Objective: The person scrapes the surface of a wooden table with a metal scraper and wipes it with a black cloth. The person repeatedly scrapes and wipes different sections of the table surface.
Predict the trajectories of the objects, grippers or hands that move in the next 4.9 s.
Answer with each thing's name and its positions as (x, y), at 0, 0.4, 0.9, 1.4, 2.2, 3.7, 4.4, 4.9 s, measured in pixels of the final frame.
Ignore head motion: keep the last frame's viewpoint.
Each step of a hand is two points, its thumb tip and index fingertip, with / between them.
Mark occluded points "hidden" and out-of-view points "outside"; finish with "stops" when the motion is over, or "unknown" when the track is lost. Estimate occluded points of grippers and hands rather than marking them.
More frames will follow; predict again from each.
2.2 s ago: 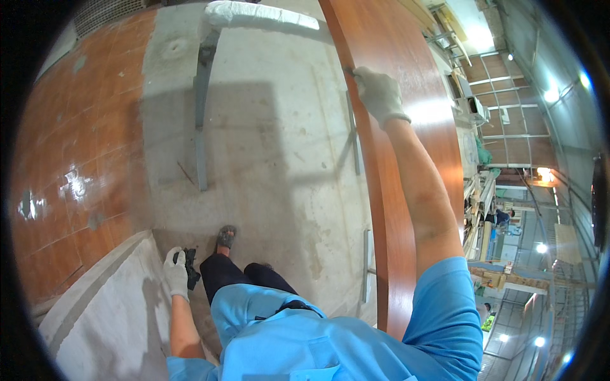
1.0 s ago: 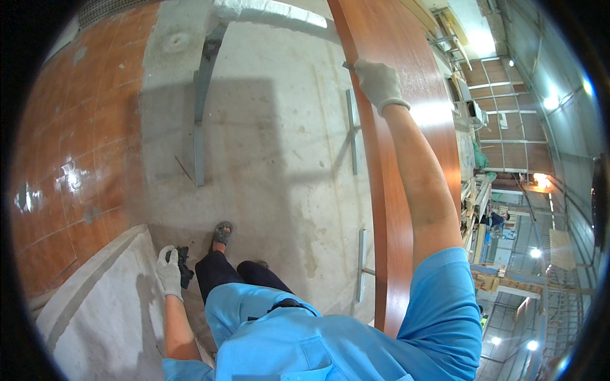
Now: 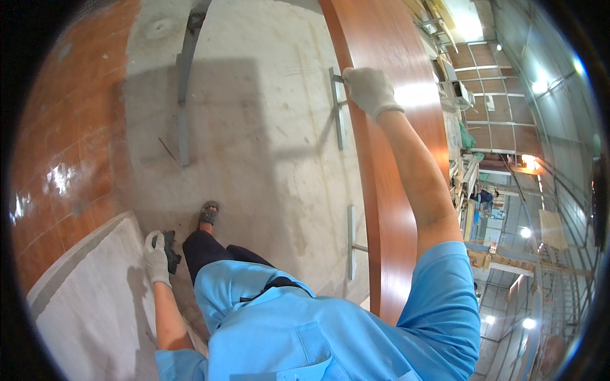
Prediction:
metal scraper: (339, 79) (348, 111) (354, 168) (359, 221) (366, 245) (363, 319) (369, 358) (344, 366)
black cloth: (170, 251) (178, 257) (189, 271) (183, 283) (178, 281) (185, 279) (202, 269) (191, 277)
left hand: (160, 235)/(158, 232) (169, 242)/(166, 238) (181, 255)/(178, 251) (175, 268)/(172, 264) (168, 267)/(164, 262) (182, 265)/(178, 258) (216, 258)/(214, 248) (206, 267)/(202, 257)
right hand: (352, 82)/(350, 82) (359, 116)/(361, 117) (367, 175)/(364, 172) (372, 227)/(371, 225) (378, 249)/(378, 248) (369, 329)/(370, 328) (370, 365)/(371, 363) (344, 373)/(344, 368)

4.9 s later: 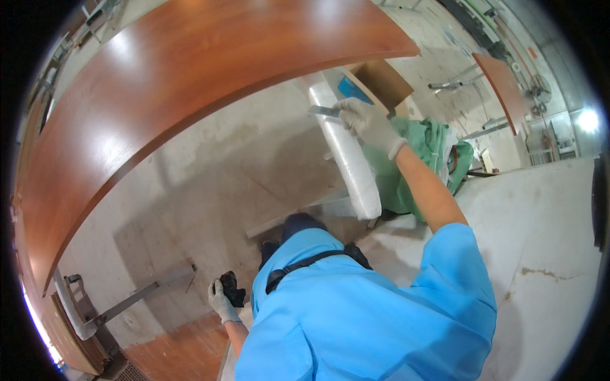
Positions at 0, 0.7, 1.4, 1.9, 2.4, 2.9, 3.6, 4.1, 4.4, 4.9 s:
metal scraper: (328, 111) (256, 89) (302, 73) (308, 71) (327, 69) (367, 58) (350, 66) (413, 55) (437, 53) (406, 72)
black cloth: (232, 290) (345, 163) (346, 159) (345, 161) (304, 130) (323, 130) (372, 142) (385, 85) (364, 32) (363, 31)
left hand: (216, 279)/(215, 278) (364, 160)/(345, 144) (363, 160)/(345, 142) (361, 158)/(344, 142) (291, 105)/(274, 101) (327, 113)/(328, 111) (377, 130)/(367, 118) (388, 82)/(374, 72) (367, 31)/(361, 18) (374, 44)/(359, 32)
right hand: (343, 113)/(337, 109) (267, 79)/(258, 81) (311, 63)/(305, 64) (325, 58)/(322, 58) (342, 60)/(341, 58) (377, 52)/(371, 52) (362, 59)/(362, 58) (434, 55)/(435, 55) (444, 58)/(440, 56) (415, 75)/(409, 72)

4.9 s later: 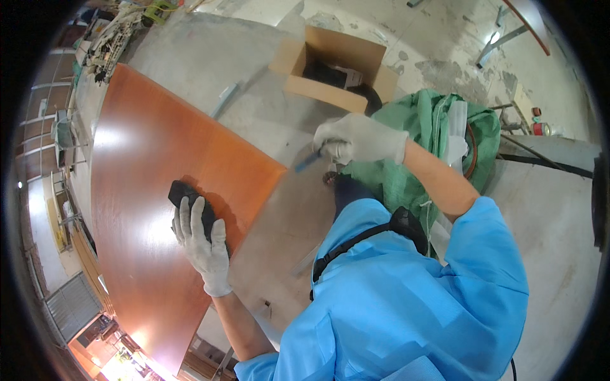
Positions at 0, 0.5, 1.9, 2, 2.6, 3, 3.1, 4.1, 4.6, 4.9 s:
metal scraper: (311, 159) hidden (326, 103) (326, 105) (245, 124) (276, 177) (286, 186) (284, 156) (282, 183) (294, 163)
black cloth: (196, 211) (194, 211) (198, 210) (198, 208) (201, 156) stops
left hand: (221, 219)/(198, 201) (220, 221)/(196, 202) (228, 222)/(207, 201) (229, 220)/(208, 198) (233, 172)/(210, 149) (233, 173)/(206, 152) (233, 172)/(206, 152) (229, 167)/(204, 147) stops
right hand: (331, 149)/(319, 146) (327, 129)/(333, 125) (326, 112)/(326, 105) (328, 111)/(326, 104) (251, 130)/(240, 128) (280, 173)/(266, 169) (288, 174)/(273, 170) (287, 168)/(278, 160) (293, 176)/(295, 170) (294, 171)/(300, 169)

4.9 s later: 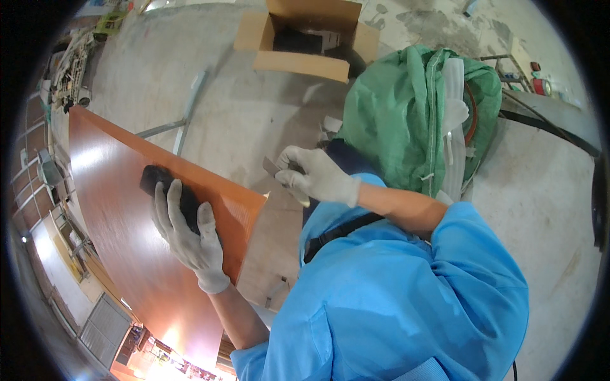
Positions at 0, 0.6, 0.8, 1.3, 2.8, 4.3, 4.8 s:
metal scraper: (275, 170) (281, 200) (283, 203) (283, 147) (262, 196) (254, 192) (252, 187)
black cloth: (173, 196) (175, 204) (174, 203) (175, 205) stops
left hand: (206, 201)/(175, 184) (184, 214)/(149, 204) (183, 213)/(149, 202) (184, 211)/(152, 202) (233, 202)/(210, 190) (230, 200)/(210, 190) unknown
right hand: (277, 180)/(283, 174) (273, 193)/(275, 194) (277, 187)/(272, 190) (288, 140)/(278, 143) (269, 202)/(255, 193) (254, 185)/(266, 195) (248, 176)/(261, 190)

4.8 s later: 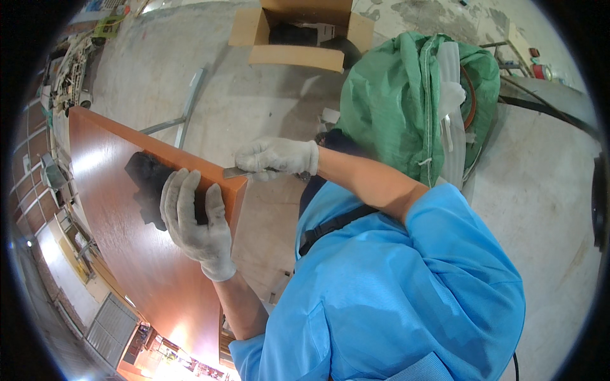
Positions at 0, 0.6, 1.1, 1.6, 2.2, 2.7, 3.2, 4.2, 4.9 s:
metal scraper: (240, 171) (263, 140) (254, 162) (262, 140) (273, 120) (264, 129) (253, 176) (260, 179) (245, 186)
right hand: (236, 160)/(250, 175) (259, 138)/(260, 158) (252, 186)/(254, 177) (250, 158)/(254, 159) (267, 136)/(272, 142) (270, 131)/(269, 145) (263, 172)/(263, 179) (258, 185)/(270, 194) (254, 195)/(259, 192)

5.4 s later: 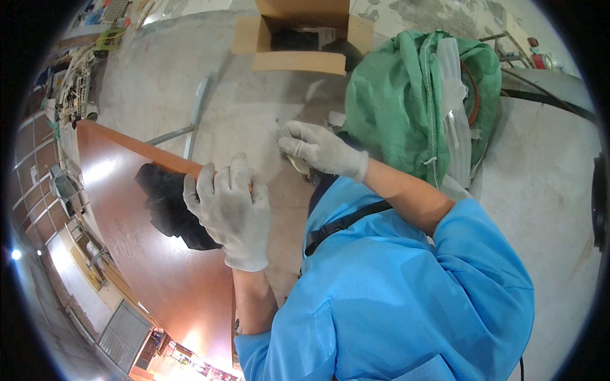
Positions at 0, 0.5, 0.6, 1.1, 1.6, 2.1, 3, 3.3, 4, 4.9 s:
metal scraper: (285, 136) (250, 179) (246, 180) (252, 185) (263, 135) (257, 127) (282, 80) (188, 82) (92, 128) (162, 162)
left hand: (249, 177)/(239, 157) (205, 189)/(192, 168) (205, 190)/(192, 168) (206, 186)/(196, 167) (257, 199)/(241, 190) (198, 178)/(175, 164) (231, 169)/(213, 170) (195, 166)/(173, 161) (156, 186)/(145, 187) (150, 186)/(140, 186)
right hand: (276, 142)/(281, 152) (247, 171)/(240, 184) (244, 175)/(237, 188) (252, 183)/(253, 196) (268, 135)/(270, 149) (258, 129)/(265, 137) (286, 82)/(283, 91) (195, 91)/(191, 88) (105, 131)/(97, 137) (164, 143)/(153, 162)

